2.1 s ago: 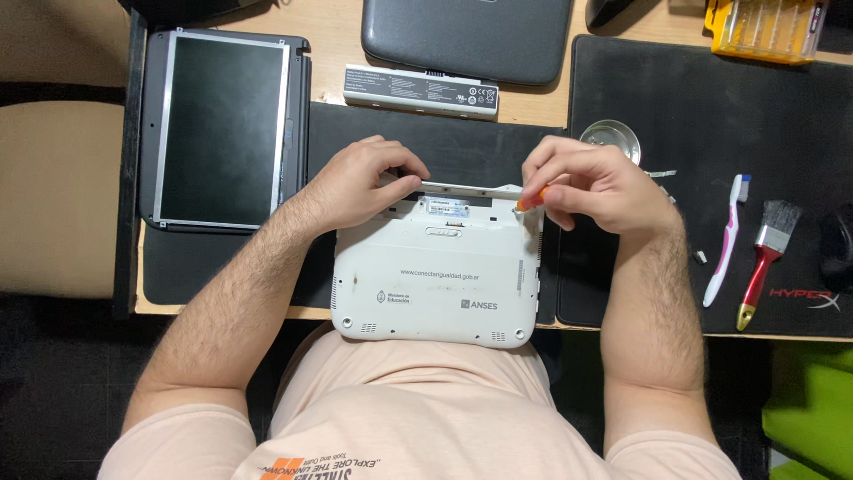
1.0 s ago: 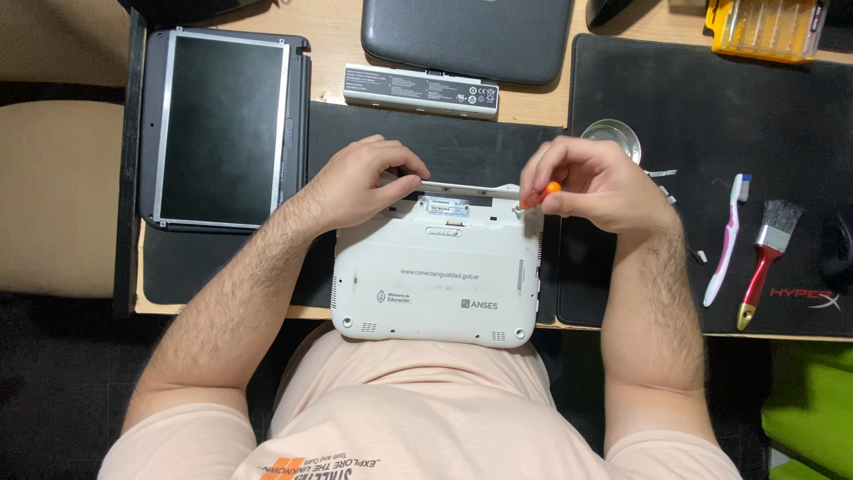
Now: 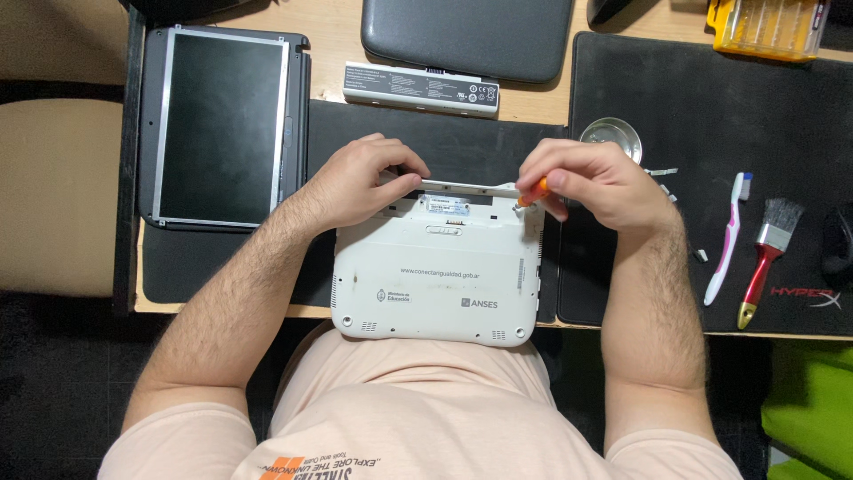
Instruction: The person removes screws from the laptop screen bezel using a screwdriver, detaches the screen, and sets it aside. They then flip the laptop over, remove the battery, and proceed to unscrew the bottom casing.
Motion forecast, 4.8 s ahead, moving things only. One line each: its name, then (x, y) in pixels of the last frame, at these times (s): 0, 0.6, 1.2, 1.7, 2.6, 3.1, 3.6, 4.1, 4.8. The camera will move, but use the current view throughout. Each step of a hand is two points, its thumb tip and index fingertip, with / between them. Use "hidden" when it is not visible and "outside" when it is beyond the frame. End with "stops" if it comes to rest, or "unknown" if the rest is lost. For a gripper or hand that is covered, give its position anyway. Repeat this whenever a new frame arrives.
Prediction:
orange-red screwdriver: (533, 195) (534, 194) (559, 160) (649, 115) (622, 106) (393, 171) (385, 169) (380, 183) (377, 177)
tiny casing screw: (514, 209) (514, 210) (532, 184) (603, 153) hidden hidden hidden hidden hidden
left hand: (417, 176)/(425, 176) (417, 178)/(425, 175) (416, 177)/(424, 175) (417, 176)/(424, 181) (382, 144)/(410, 149) (361, 160)/(383, 161) (363, 161)/(373, 171) (367, 160)/(373, 171) (372, 159)/(377, 171)
right hand: (541, 177)/(520, 188) (531, 199)/(524, 189) (594, 132)/(551, 140) (622, 119)/(629, 123) (583, 114)/(593, 119) (384, 189)/(380, 156) (378, 180)/(373, 154) (367, 194)/(359, 171) (384, 161)/(363, 168)

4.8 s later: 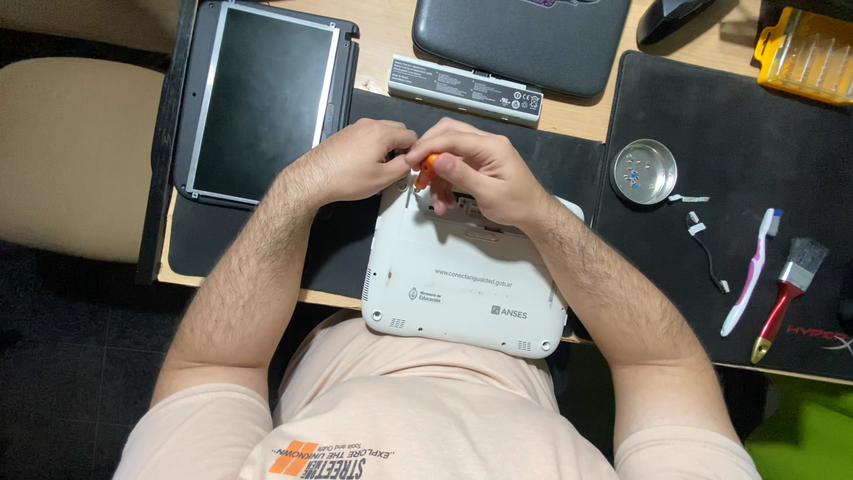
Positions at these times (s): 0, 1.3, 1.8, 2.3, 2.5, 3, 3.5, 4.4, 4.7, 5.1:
orange-red screwdriver: (425, 173) (428, 172) (436, 173) (428, 173) (435, 173) (429, 169) (430, 170) (715, 117) (714, 140) (721, 140)
tiny casing screw: hidden hidden hidden hidden hidden (415, 192) (416, 191) (642, 152) (648, 179) hidden
right hand: (436, 159)/(412, 163) (434, 157)/(403, 164) (439, 177)/(428, 149) (438, 156)/(416, 163) (444, 172)/(429, 147) (442, 143)/(413, 158) (429, 180)/(418, 141) (695, 120)/(710, 99) (675, 142)/(680, 149) (688, 132)/(693, 149)

